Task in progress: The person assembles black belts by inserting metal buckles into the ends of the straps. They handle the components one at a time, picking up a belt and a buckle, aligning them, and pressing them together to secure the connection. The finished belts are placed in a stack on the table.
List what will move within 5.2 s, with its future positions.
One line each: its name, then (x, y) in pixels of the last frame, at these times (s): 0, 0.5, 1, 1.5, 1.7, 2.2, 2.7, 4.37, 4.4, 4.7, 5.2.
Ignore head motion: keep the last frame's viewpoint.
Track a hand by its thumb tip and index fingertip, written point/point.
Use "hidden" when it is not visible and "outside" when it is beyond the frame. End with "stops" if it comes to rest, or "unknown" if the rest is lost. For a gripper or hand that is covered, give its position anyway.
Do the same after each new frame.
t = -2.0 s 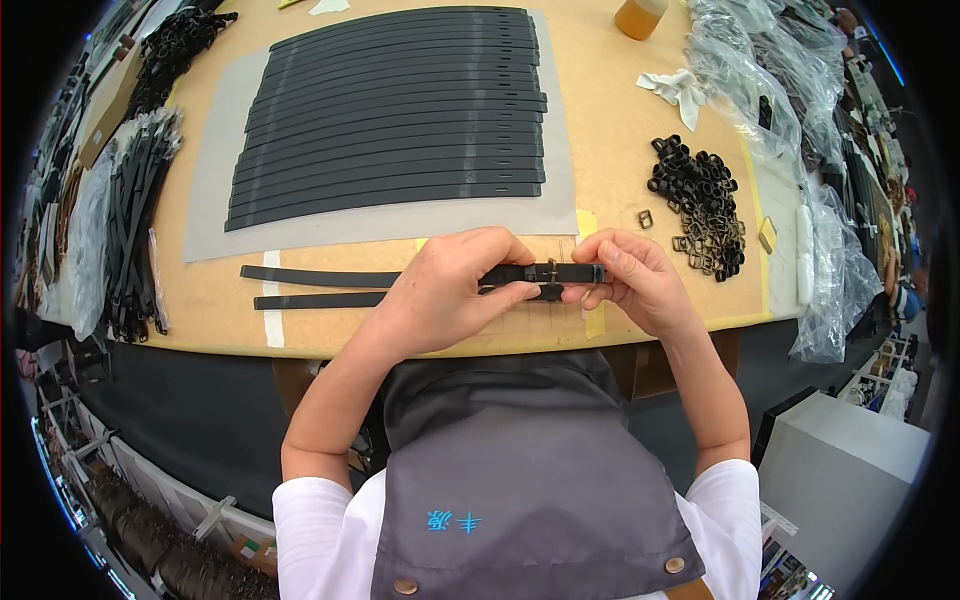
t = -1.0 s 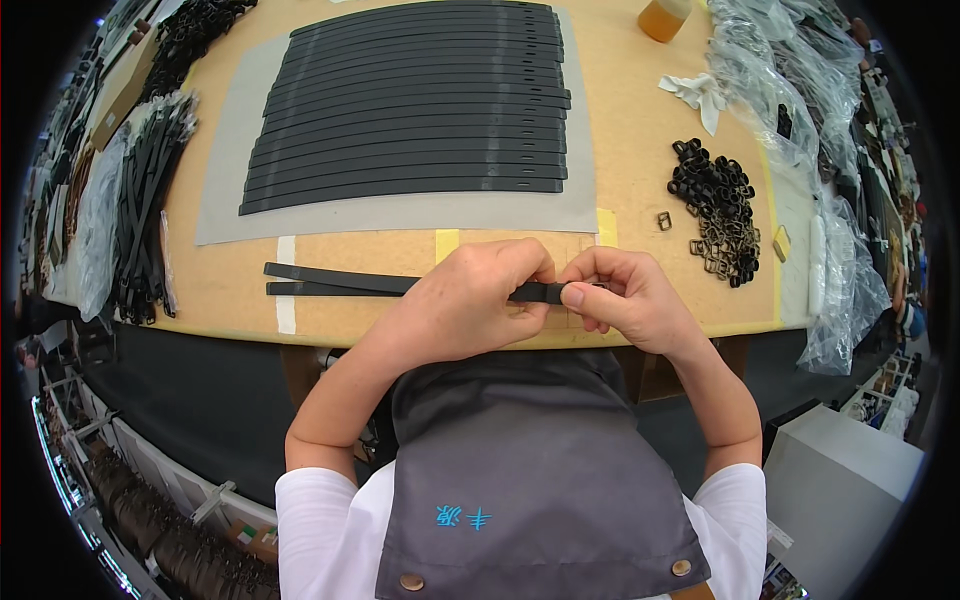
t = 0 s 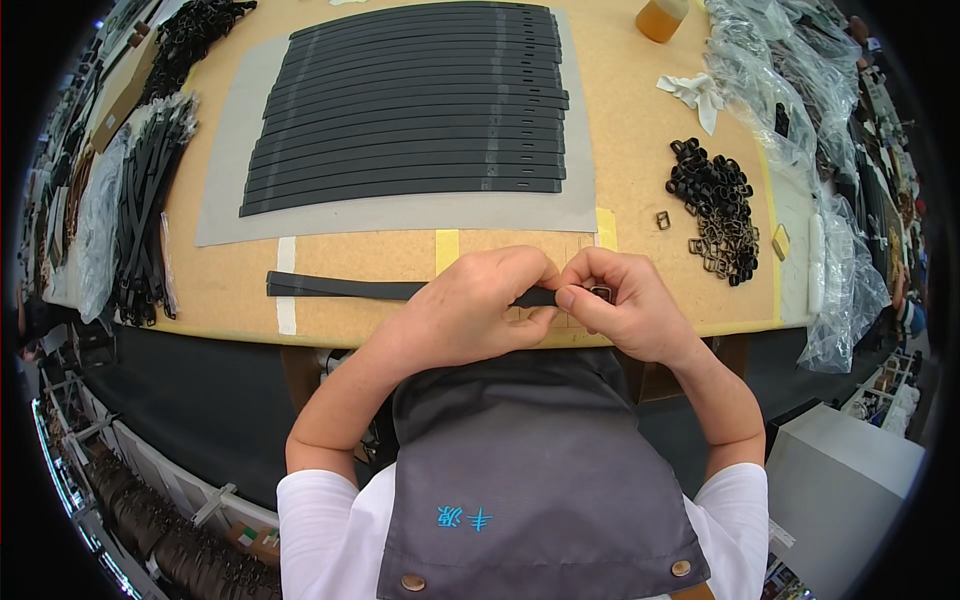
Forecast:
black belt with metal buckle: (427, 292) (424, 290) (431, 286) (409, 277) stops
black belt strap: (399, 187) (399, 187) (399, 187) (399, 187) (399, 187) (403, 205) (432, 229) (430, 247) stops
small black keeper loop: hidden hidden hidden hidden (683, 191) (620, 227) (602, 232) hidden hidden hidden hidden
small metal buckle: (662, 220) (662, 220) (662, 220) (662, 220) (662, 220) (662, 220) (662, 220) (611, 234) (611, 234) (604, 236) (601, 237)
left hand: (545, 313)/(546, 290) (540, 317)/(549, 299) (536, 314)/(535, 295) (506, 265)/(502, 252) (506, 200)/(509, 185) (501, 213)/(498, 200) (537, 224)/(539, 217) (546, 251)/(543, 232) (545, 251)/(543, 232) (543, 242)/(534, 225) (549, 260)/(544, 253)
right hand: (560, 296)/(564, 299) (548, 304)/(559, 316) (552, 299)/(571, 317) (685, 190)/(694, 183) (678, 193)/(683, 188) (626, 230)/(620, 218) (613, 236)/(624, 225) (629, 234)/(627, 225) (628, 234)/(627, 224) (620, 238)/(623, 226) (558, 268)/(555, 251)

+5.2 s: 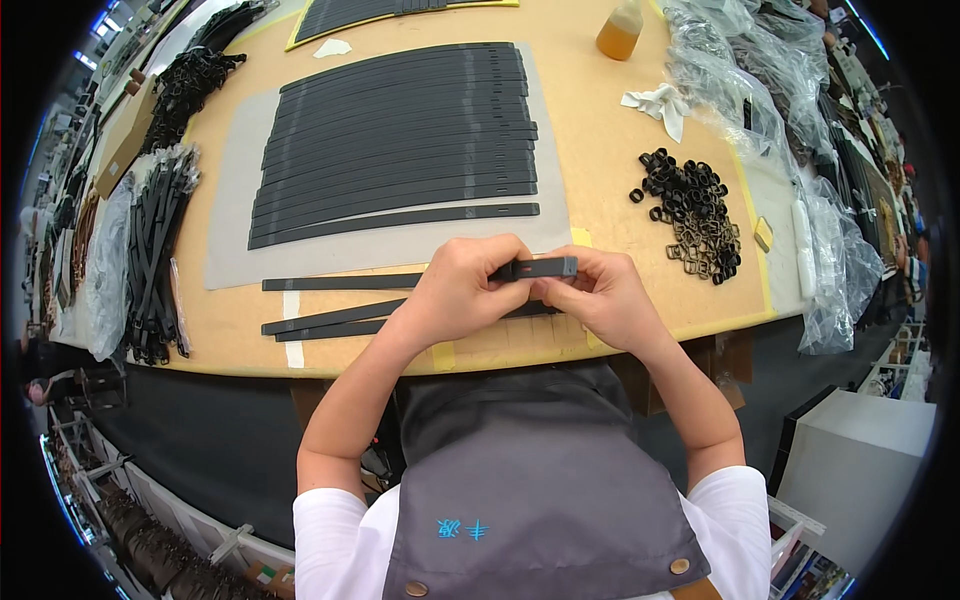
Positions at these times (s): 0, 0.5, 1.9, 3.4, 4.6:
small metal buckle: (576, 254) (574, 254) (547, 284) hidden hidden
left hand: (528, 280)/(523, 274) (527, 274)/(519, 256) (535, 297)/(532, 280) (529, 314)/(524, 285) (530, 309)/(526, 292)
right hand: (537, 287)/(534, 271) (584, 245)/(577, 238) (548, 291)/(547, 269) (548, 297)/(551, 297) (544, 299)/(548, 297)

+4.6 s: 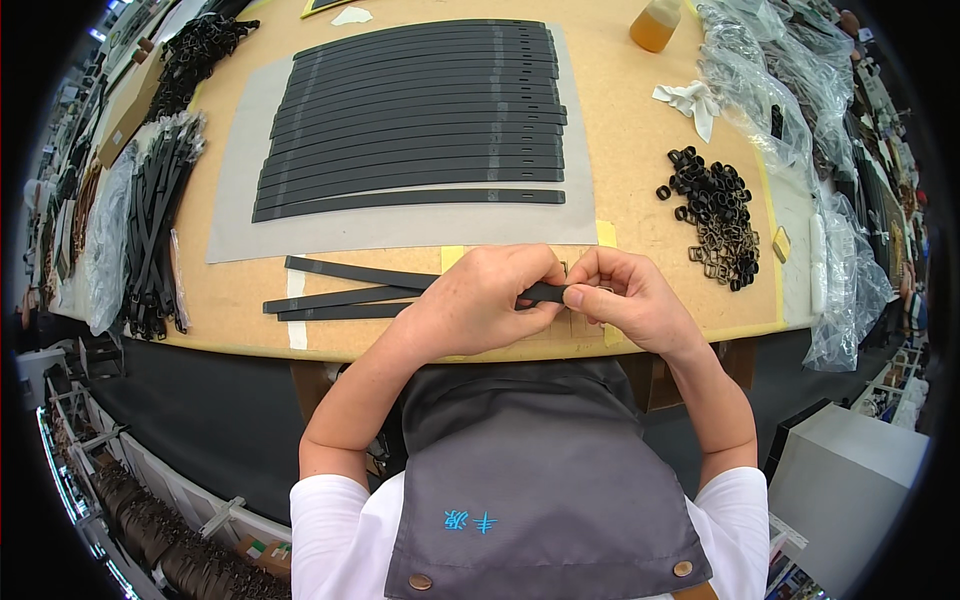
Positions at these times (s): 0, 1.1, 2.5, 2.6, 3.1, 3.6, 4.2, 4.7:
left hand: (552, 304)/(549, 286) (541, 313)/(549, 292) (501, 315)/(531, 281) (501, 315)/(530, 281) (509, 319)/(539, 294) (514, 310)/(517, 309) (518, 316)/(520, 310) (519, 257)/(524, 242)
right hand: (568, 295)/(570, 292) (566, 307)/(551, 308) (572, 305)/(549, 316) (569, 307)/(548, 317) (534, 324)/(544, 330) (558, 303)/(552, 288) (559, 295)/(551, 285) (557, 244)/(570, 233)

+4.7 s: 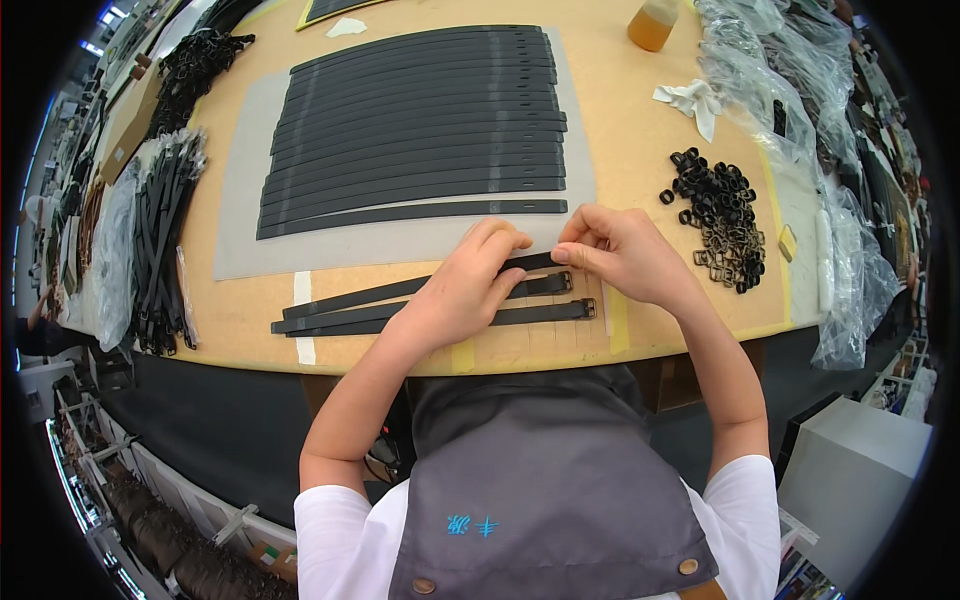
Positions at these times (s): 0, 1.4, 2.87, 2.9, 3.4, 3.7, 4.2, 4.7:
black belt strap: (410, 211) (433, 256) (422, 270) (423, 270) (418, 269) (423, 271) stops
small black keeper loop: hidden (561, 249) (496, 253) (496, 253) (498, 252) (502, 257) hidden hidden
small metal buckle: hidden hidden (654, 227) (652, 227) (630, 267) (627, 277) (618, 275) (596, 260)
left hand: (523, 269)/(527, 254) (542, 264)/(550, 237) (521, 257)/(523, 240) (522, 256)/(523, 239) (519, 260)/(522, 241) (521, 265)/(526, 246) (542, 281)/(541, 261) (557, 277)/(548, 256)
right hand: (561, 254)/(573, 242) (579, 251)/(574, 233) (659, 231)/(662, 221) (656, 231)/(659, 222) (647, 255)/(651, 258) (650, 277)/(651, 271) (623, 269)/(630, 265) (615, 259)/(612, 253)

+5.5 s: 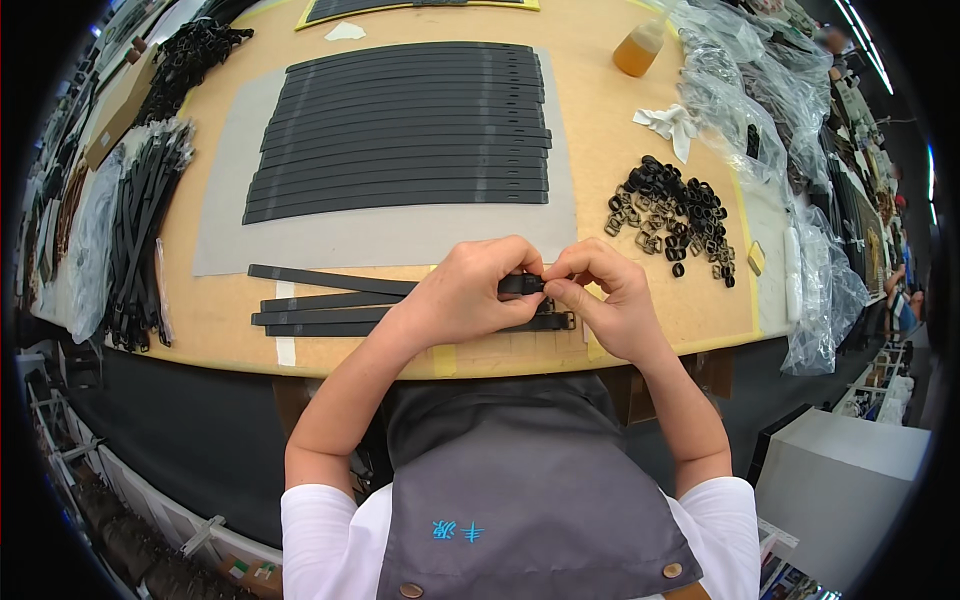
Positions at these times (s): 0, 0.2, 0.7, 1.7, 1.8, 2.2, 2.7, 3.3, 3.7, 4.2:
left hand: (536, 297)/(533, 272) (536, 303)/(534, 279) (529, 300)/(525, 281) (543, 321)/(549, 297) (559, 326)/(565, 292) (559, 333)/(557, 284) (525, 318)/(527, 294) (528, 315)/(524, 293) (529, 314)/(526, 292) (528, 323)/(533, 305)
right hand: (552, 289)/(552, 275) (552, 288)/(552, 272) (539, 291)/(549, 280) (549, 307)/(547, 298) (542, 306)/(542, 302) (542, 313)/(547, 318) (550, 305)/(558, 313) (550, 301)/(555, 310) (546, 304)/(552, 308) (545, 313)/(553, 319)

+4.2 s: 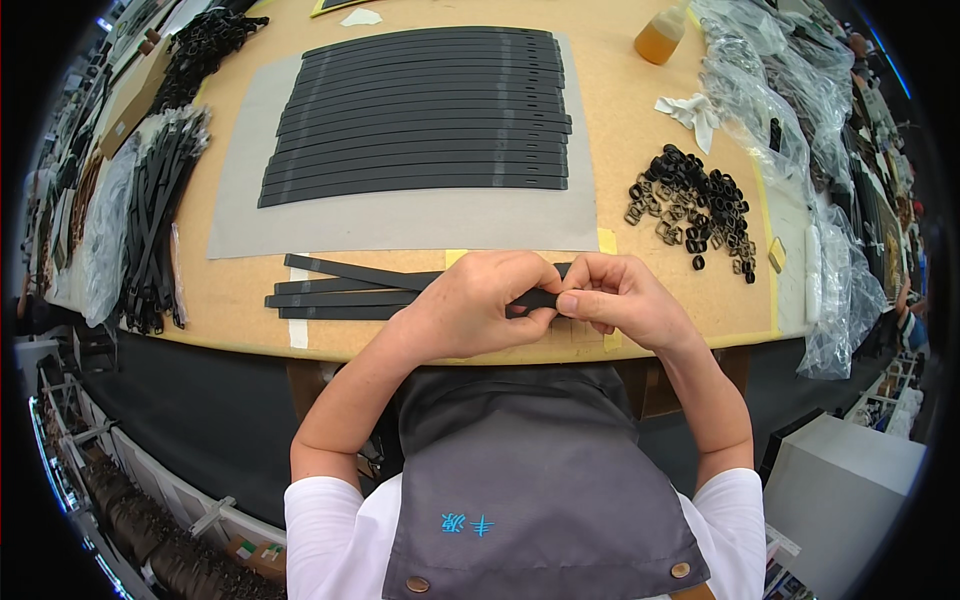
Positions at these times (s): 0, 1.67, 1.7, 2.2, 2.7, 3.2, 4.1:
black belt strap: (429, 283) (416, 258) (414, 258) (420, 275) stops
black belt strap: (411, 181) (411, 181) (411, 181) (419, 209) (423, 209) (390, 226) (101, 184)
small metal buckle: hidden (562, 231) (560, 234) (569, 277) stops
small black keeper loop: hidden hidden hidden hidden (628, 192) (572, 181) (388, 162)
left hand: (544, 311)/(549, 292) (506, 256)/(513, 243) (505, 254)/(512, 242) (513, 246)/(530, 222) (531, 229)/(539, 202) (535, 255)/(543, 228) (78, 229)/(50, 219)
right hand: (561, 301)/(569, 307) (548, 211)/(563, 209) (550, 199)/(564, 194) (543, 237)/(555, 225) (625, 196)/(636, 188) (573, 189)/(570, 176) (390, 168)/(384, 160)

